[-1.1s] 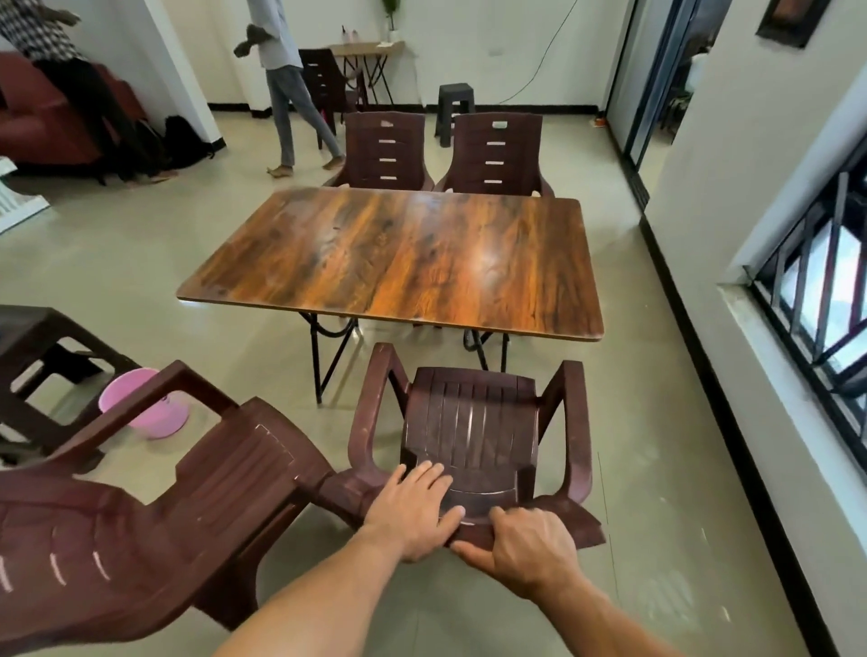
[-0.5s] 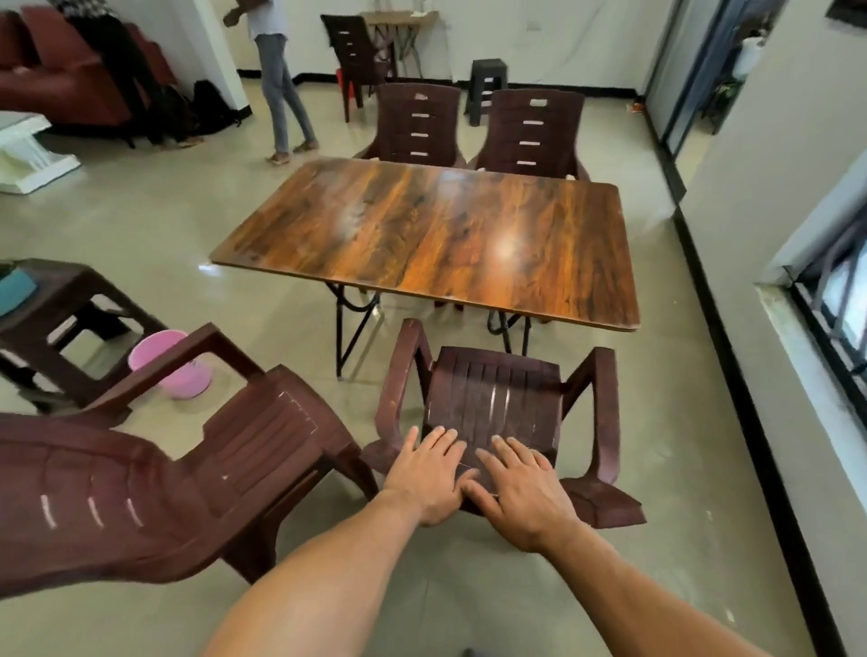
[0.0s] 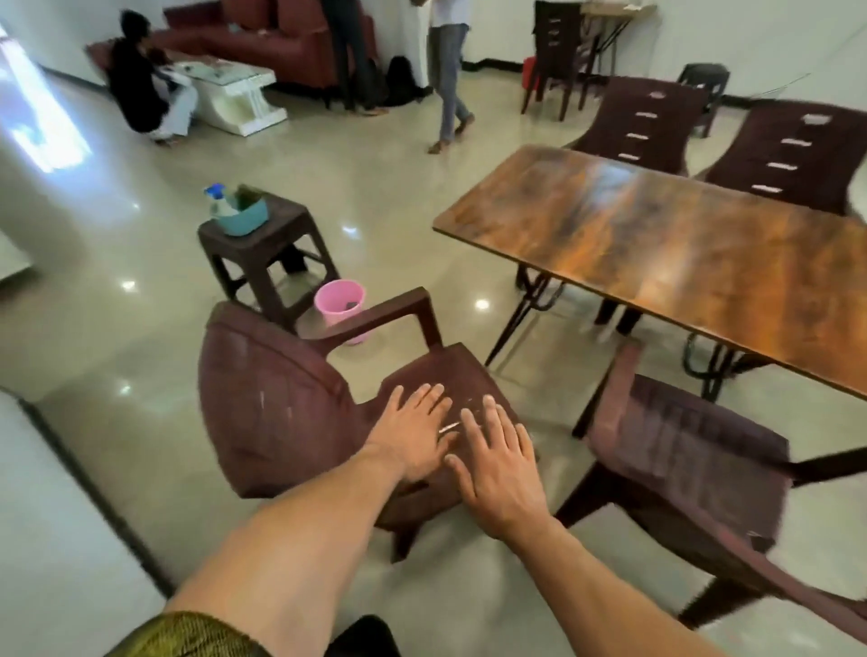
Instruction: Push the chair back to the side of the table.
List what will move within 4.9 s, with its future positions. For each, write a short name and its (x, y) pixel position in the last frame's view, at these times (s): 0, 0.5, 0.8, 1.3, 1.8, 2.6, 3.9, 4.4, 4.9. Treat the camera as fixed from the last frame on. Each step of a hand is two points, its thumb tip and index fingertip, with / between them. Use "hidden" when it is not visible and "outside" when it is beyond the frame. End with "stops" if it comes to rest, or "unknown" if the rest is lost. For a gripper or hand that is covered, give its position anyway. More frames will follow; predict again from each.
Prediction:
maroon plastic armchair: (368, 413) (368, 413) (380, 428) (399, 403) (448, 395) (471, 381) (471, 381) (478, 375) (479, 377)
left hand: (453, 428)/(447, 393) (244, 390)/(250, 366) (246, 396)/(245, 387) (303, 384)/(286, 394) (443, 399)/(432, 396) (466, 371)/(443, 385) (535, 412)/(539, 417) (549, 394)/(552, 401) (548, 403)/(556, 409)
right hand: (449, 451)/(465, 406) (197, 435)/(243, 396) (209, 447)/(247, 401) (292, 441)/(305, 404) (459, 430)/(478, 423) (474, 407)/(496, 409) (681, 503)/(658, 487) (680, 499)/(657, 481) (684, 508)/(661, 491)

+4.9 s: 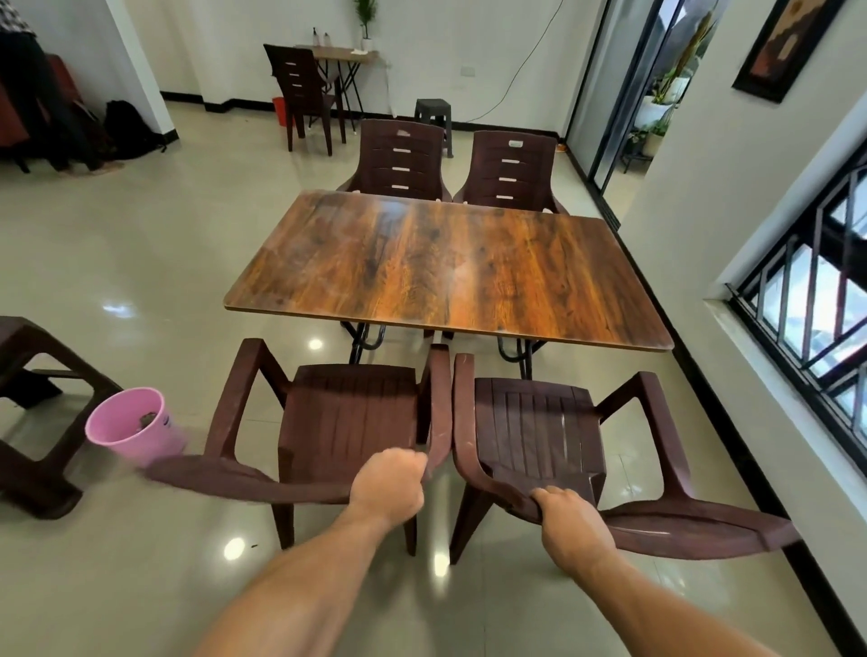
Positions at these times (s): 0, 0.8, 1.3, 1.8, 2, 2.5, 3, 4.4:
maroon plastic armchair: (549, 458) (548, 459) (531, 443) stops
left hand: (415, 472)/(424, 472) (400, 495)/(412, 494) (411, 474)/(396, 434) (260, 430)/(257, 399) (198, 412)/(205, 383) (172, 336)/(191, 313) (199, 305)/(224, 291) (273, 241)/(294, 241)
right hand: (552, 511)/(531, 502) (548, 516)/(529, 508) (459, 481)/(478, 431) (264, 427)/(283, 385) (200, 402)/(229, 372) (180, 324)/(222, 315) (219, 310)/(247, 296) (275, 250)/(288, 262)

